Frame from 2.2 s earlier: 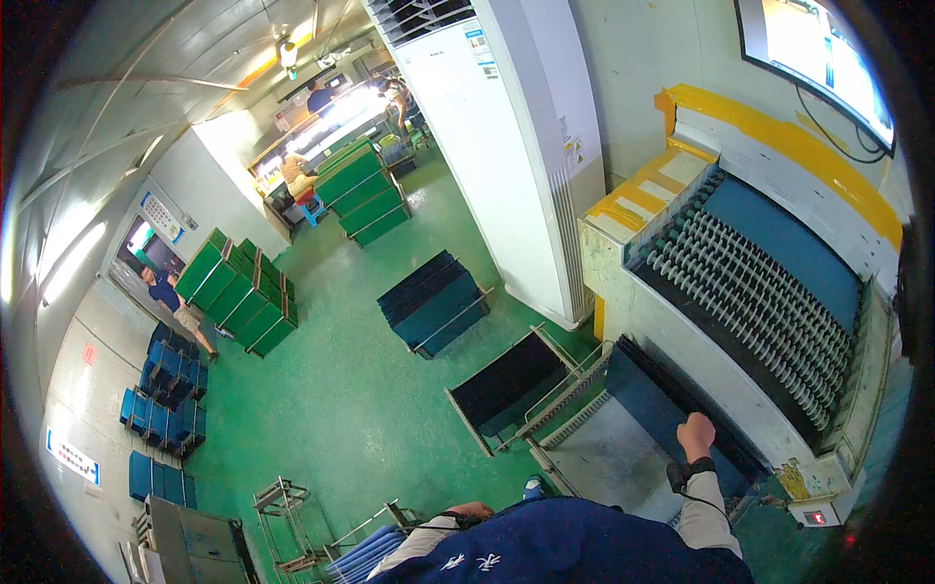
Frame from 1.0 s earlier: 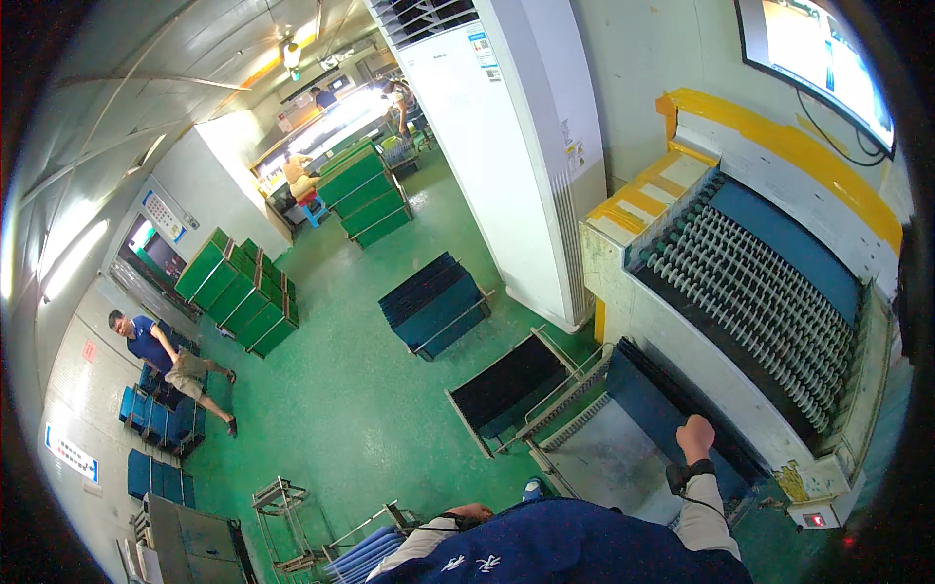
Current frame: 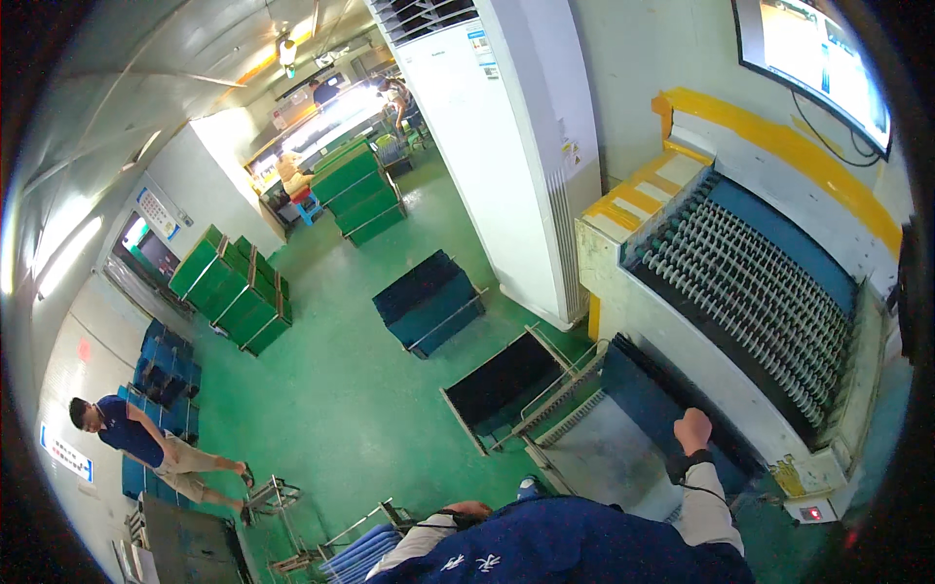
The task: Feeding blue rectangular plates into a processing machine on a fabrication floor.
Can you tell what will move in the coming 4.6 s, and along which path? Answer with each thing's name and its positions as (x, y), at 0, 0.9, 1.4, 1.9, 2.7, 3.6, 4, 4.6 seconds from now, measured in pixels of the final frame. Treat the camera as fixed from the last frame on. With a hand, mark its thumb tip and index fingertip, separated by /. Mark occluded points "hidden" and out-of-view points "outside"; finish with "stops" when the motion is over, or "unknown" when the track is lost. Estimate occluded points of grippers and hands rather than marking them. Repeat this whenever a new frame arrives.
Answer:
blue rectangular plate: (665, 415) (672, 397) (711, 321) (756, 302) (764, 265) stops
right hand: (678, 419)/(683, 418) (753, 397)/(761, 385) (774, 370)/(772, 363) (756, 345)/(757, 344) (754, 310)/(739, 312) (679, 413)/(684, 402) stops

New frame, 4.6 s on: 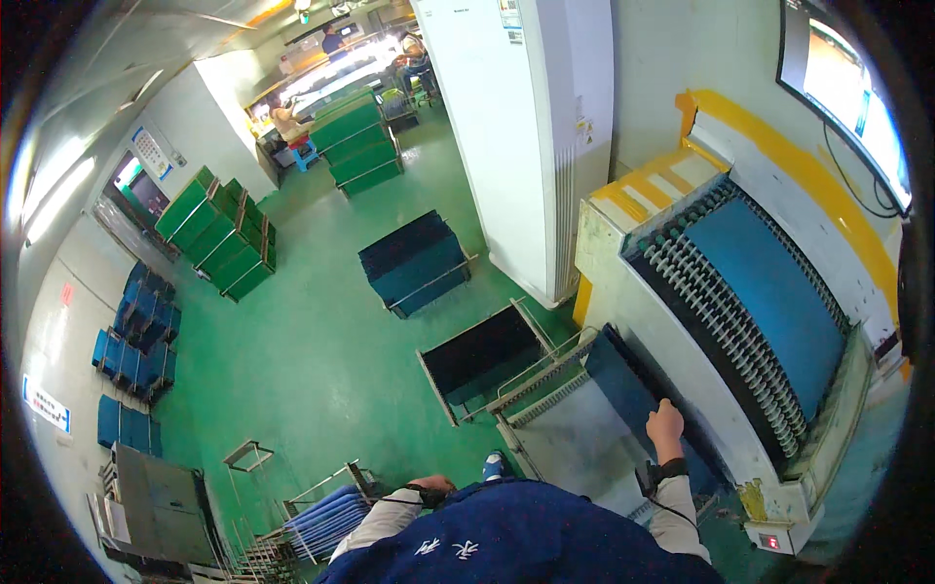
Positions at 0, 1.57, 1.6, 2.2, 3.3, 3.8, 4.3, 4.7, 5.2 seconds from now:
right hand: (653, 416)/(663, 409) (653, 411)/(656, 411) (654, 412)/(657, 411) (655, 414)/(659, 413) (657, 414)/(661, 411) (662, 414)/(667, 406) (666, 413)/(674, 405) (665, 413)/(671, 405) (681, 410)/(693, 394)

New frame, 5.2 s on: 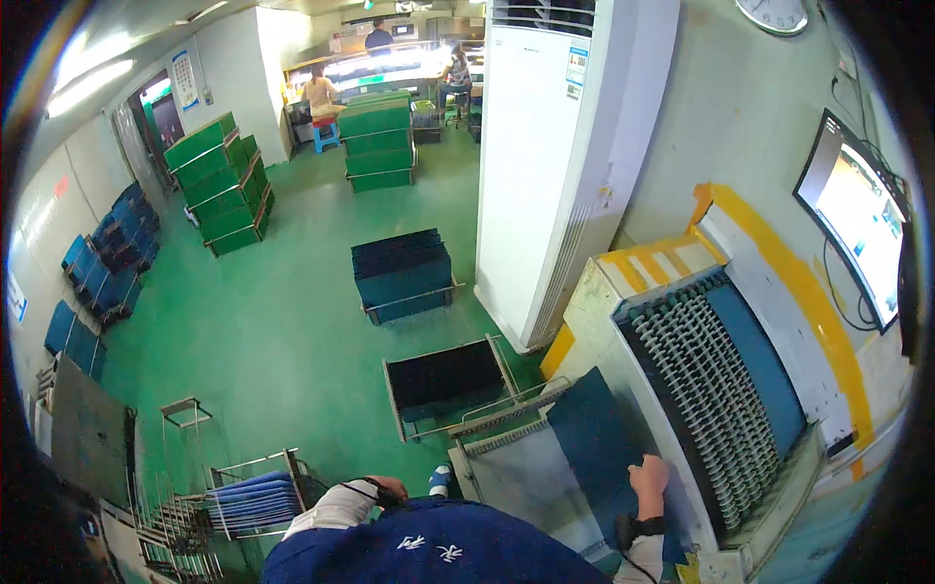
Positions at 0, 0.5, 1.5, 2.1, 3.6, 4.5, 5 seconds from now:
blue rectangular plate: (608, 461) (675, 413) (752, 389) (759, 365) stops
left hand: (403, 507)/(406, 509) (404, 498)/(405, 499) stops
right hand: (635, 470)/(649, 459) (700, 466)/(709, 461) (699, 460)/(701, 458) (707, 441)/(695, 436) (607, 477)/(622, 462) (606, 477)/(615, 473) (611, 475)/(616, 474)

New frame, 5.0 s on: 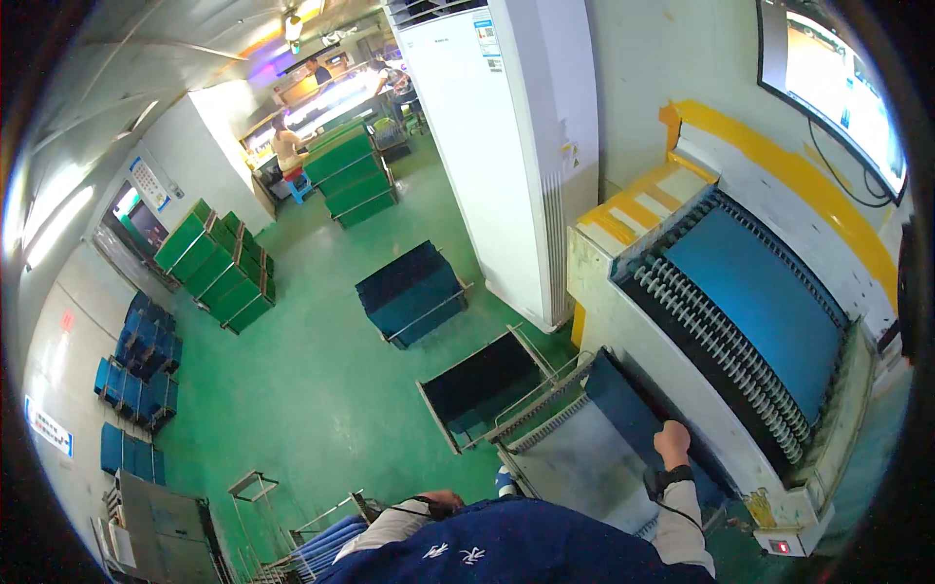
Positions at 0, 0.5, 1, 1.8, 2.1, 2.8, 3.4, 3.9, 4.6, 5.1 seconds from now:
blue rectangular plate: (647, 431) (646, 429) (647, 430) (647, 430) (647, 429) (648, 430) (646, 428) (644, 429) (667, 417) (728, 365)
right hand: (661, 435)/(666, 432) (662, 435)/(667, 434) (662, 434)/(666, 433) (661, 433)/(666, 433) (660, 432)/(666, 432) (661, 433)/(666, 432) (659, 432)/(665, 431) (663, 433)/(668, 432) (698, 422)/(711, 410) (769, 422)/(765, 414)

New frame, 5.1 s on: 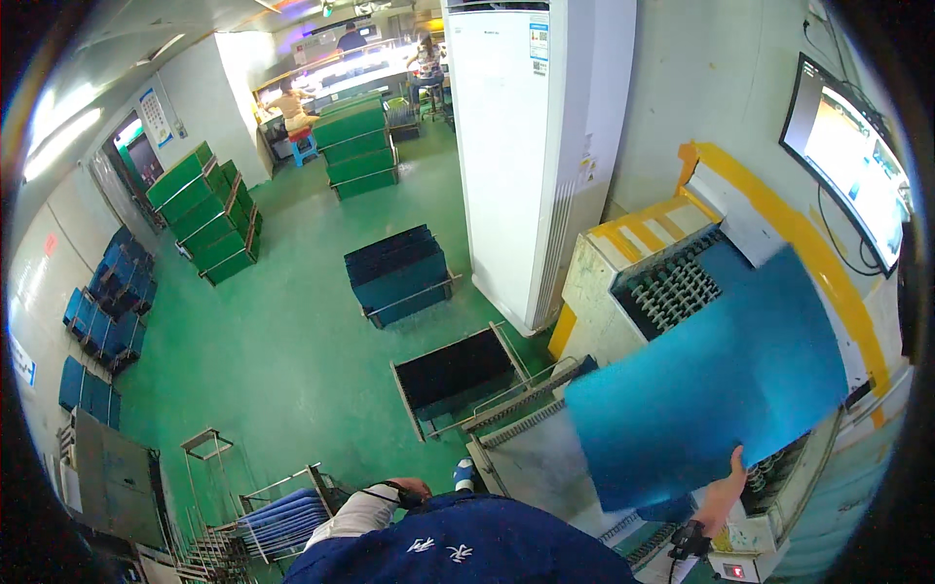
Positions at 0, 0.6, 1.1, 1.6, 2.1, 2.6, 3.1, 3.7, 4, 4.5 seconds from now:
blue rectangular plate: (711, 387) (723, 378) (747, 371) (754, 362) (759, 346) stops
right hand: (739, 447)/(736, 439) (700, 440)/(700, 438) (713, 421)/(709, 418) (714, 411)/(702, 405) (706, 409)/(692, 407) (634, 440)/(644, 434) (636, 446)/(641, 447) stops

